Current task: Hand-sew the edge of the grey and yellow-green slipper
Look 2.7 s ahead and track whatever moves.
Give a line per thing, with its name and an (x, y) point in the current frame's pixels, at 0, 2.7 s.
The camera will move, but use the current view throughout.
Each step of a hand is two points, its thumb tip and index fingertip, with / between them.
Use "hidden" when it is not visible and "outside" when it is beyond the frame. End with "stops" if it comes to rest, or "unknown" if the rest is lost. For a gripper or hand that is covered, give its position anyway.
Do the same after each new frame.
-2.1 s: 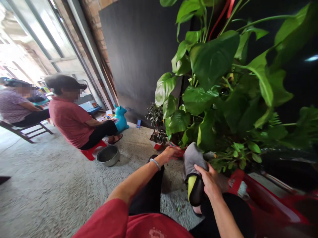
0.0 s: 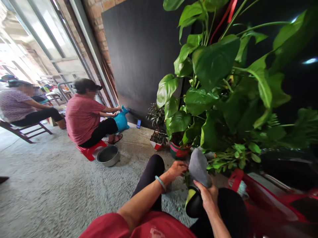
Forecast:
left hand: (190, 167)/(189, 168) (183, 161)/(183, 157)

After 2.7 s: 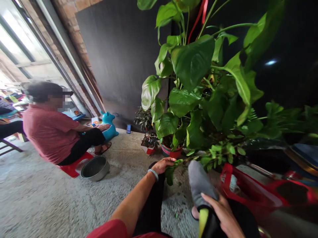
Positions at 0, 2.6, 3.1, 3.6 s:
grey and yellow-green slipper: hidden hidden (176, 148) (175, 156)

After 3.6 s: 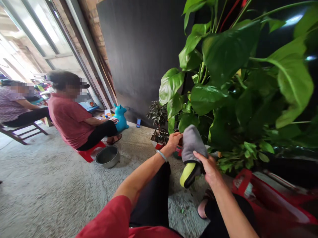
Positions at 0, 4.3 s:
grey and yellow-green slipper: (192, 154) (221, 154)
left hand: (185, 134)/(181, 137) (211, 136)/(212, 137)
right hand: (193, 152)/(195, 149) (229, 153)/(232, 151)

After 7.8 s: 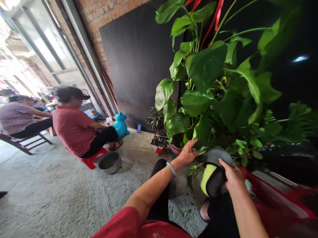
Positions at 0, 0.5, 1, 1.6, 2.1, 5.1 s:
grey and yellow-green slipper: (216, 171) (210, 181) (196, 150) (193, 175) (187, 159) (235, 156)
left hand: (198, 154)/(200, 140) (192, 155)/(197, 148) (187, 144)/(189, 139) (175, 140)/(175, 135) (177, 132)/(174, 134) (198, 146)/(200, 133)
right hand: (217, 153)/(220, 152) (210, 166)/(213, 164) (197, 150)/(199, 145) (193, 161)/(194, 160) (188, 150)/(189, 148) (239, 153)/(245, 151)

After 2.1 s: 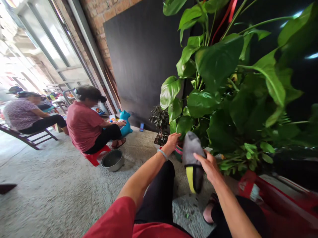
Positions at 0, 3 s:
grey and yellow-green slipper: (193, 161) (247, 161)
left hand: (182, 133)/(178, 134) (204, 148)/(207, 134)
right hand: (194, 152)/(194, 149) (252, 157)/(258, 156)

